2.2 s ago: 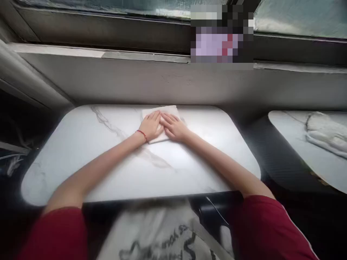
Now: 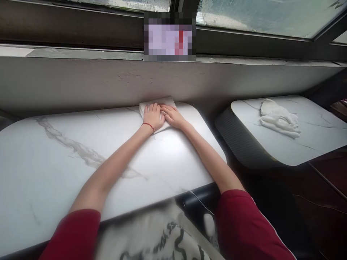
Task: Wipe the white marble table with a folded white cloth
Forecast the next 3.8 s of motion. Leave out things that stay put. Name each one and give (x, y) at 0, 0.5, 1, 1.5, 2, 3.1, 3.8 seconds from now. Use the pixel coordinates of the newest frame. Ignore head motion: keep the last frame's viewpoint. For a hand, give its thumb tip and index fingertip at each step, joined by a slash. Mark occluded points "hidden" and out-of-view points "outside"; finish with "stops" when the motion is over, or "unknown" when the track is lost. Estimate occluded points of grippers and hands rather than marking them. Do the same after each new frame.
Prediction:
folded white cloth: (158, 114) (180, 145) (205, 146) (172, 115) (169, 141) (157, 146) (130, 120)
left hand: (163, 115)/(159, 107) (184, 147)/(183, 133) (209, 151)/(210, 138) (173, 116)/(173, 108) (167, 146)/(169, 133) (158, 154)/(158, 133) (127, 125)/(128, 112)
right hand: (165, 115)/(157, 110) (187, 150)/(178, 137) (210, 154)/(203, 140) (175, 118)/(171, 110) (169, 150)/(167, 138) (162, 144)/(160, 130) (133, 118)/(133, 108)

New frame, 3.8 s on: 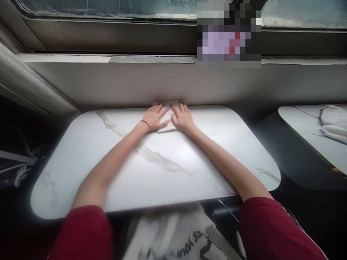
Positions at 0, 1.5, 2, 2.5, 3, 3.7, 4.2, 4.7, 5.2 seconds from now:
folded white cloth: (169, 116) (151, 154) (138, 123) (131, 118) (128, 135) (132, 178) (123, 181) (88, 174) (92, 136)
left hand: (167, 121)/(168, 109) (147, 156)/(144, 142) (133, 129)/(131, 121) (122, 128)/(123, 122) (127, 131)/(124, 122) (137, 170)/(131, 151) (132, 177)/(125, 155) (97, 170)/(91, 147) (100, 132)/(98, 119)
right hand: (172, 114)/(172, 106) (149, 158)/(142, 142) (133, 128)/(129, 118) (125, 123)/(124, 114) (113, 150)/(112, 130) (142, 179)/(128, 172) (117, 192)/(102, 181) (79, 182)/(64, 175) (84, 135)/(74, 131)

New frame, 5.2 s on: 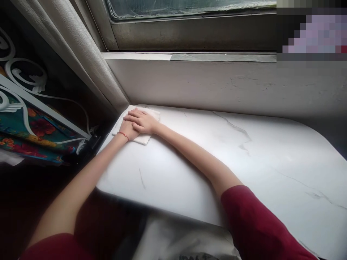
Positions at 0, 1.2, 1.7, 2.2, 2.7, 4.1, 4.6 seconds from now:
folded white cloth: (137, 125) (145, 180) (161, 131) (173, 115) (174, 115) (200, 134) (210, 118)
left hand: (143, 123)/(143, 111) (156, 185)/(155, 161) (169, 137)/(168, 121) (178, 121)/(178, 109) (181, 122)/(180, 110) (209, 141)/(203, 123) (218, 121)/(209, 108)
right hand: (132, 123)/(124, 118) (142, 195)/(130, 172) (163, 136)/(154, 125) (172, 118)/(165, 112) (173, 119)/(166, 113) (207, 154)/(202, 131) (215, 133)/(212, 115)

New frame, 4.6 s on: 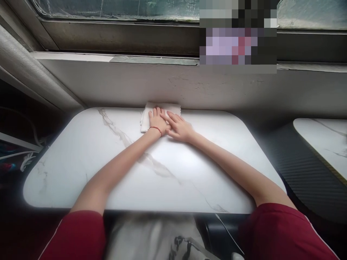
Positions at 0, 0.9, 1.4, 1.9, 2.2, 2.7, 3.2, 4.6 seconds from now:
folded white cloth: (161, 118) (161, 169) (177, 181) (193, 133) (193, 123) (191, 121) (195, 123) (229, 128)
left hand: (168, 120)/(162, 109) (158, 171)/(160, 157) (174, 190)/(176, 160) (189, 142)/(189, 123) (190, 131)/(190, 115) (190, 128)/(187, 113) (189, 130)/(191, 115) (230, 138)/(226, 121)
right hand: (165, 130)/(162, 115) (166, 166)/(161, 156) (173, 187)/(182, 181) (186, 144)/(190, 125) (185, 131)/(194, 114) (192, 125)/(190, 112) (192, 123)/(192, 116) unknown

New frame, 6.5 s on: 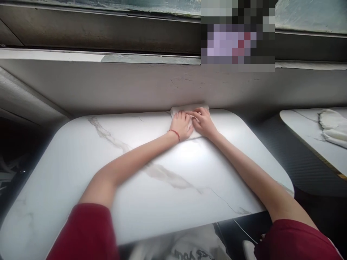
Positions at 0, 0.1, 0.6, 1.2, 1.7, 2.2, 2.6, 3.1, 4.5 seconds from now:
folded white cloth: (191, 121) (190, 120) (189, 120) (212, 183) (173, 157) (154, 125) (150, 147) (121, 208) (109, 125)
left hand: (192, 125)/(186, 115) (191, 125)/(186, 115) (189, 126)/(186, 113) (206, 190)/(203, 167) (166, 165)/(163, 145) (149, 125)/(148, 122) (145, 149)/(143, 140) (106, 217)/(110, 190) (101, 128)/(103, 122)
right hand: (193, 118)/(186, 114) (193, 118)/(185, 113) (192, 120)/(187, 110) (209, 186)/(197, 174) (173, 164)/(165, 147) (154, 128)/(149, 118) (148, 156)/(145, 140) (119, 239)/(112, 201) (103, 135)/(101, 122)

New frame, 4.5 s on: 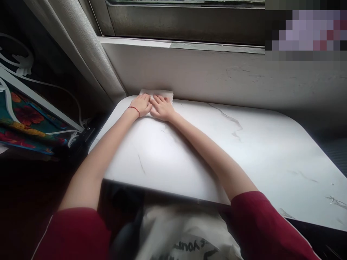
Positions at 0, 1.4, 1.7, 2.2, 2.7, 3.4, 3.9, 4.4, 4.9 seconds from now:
folded white cloth: (155, 103) (158, 143) (162, 122) (157, 104) (160, 121) (178, 162) (182, 138) (192, 109) (194, 110)
left hand: (149, 104)/(150, 100) (148, 139)/(151, 129) (154, 120)/(156, 111) (152, 103)/(152, 97) (155, 122)/(154, 113) (170, 161)/(173, 142) (180, 141)/(178, 125) (191, 112)/(190, 101) (193, 113)/(192, 103)
right hand: (150, 109)/(150, 99) (147, 149)/(148, 135) (155, 128)/(155, 114) (154, 107)/(151, 98) (158, 126)/(154, 115) (180, 171)/(169, 151) (184, 144)/(175, 129) (192, 114)/(186, 104) (195, 115)/(189, 105)

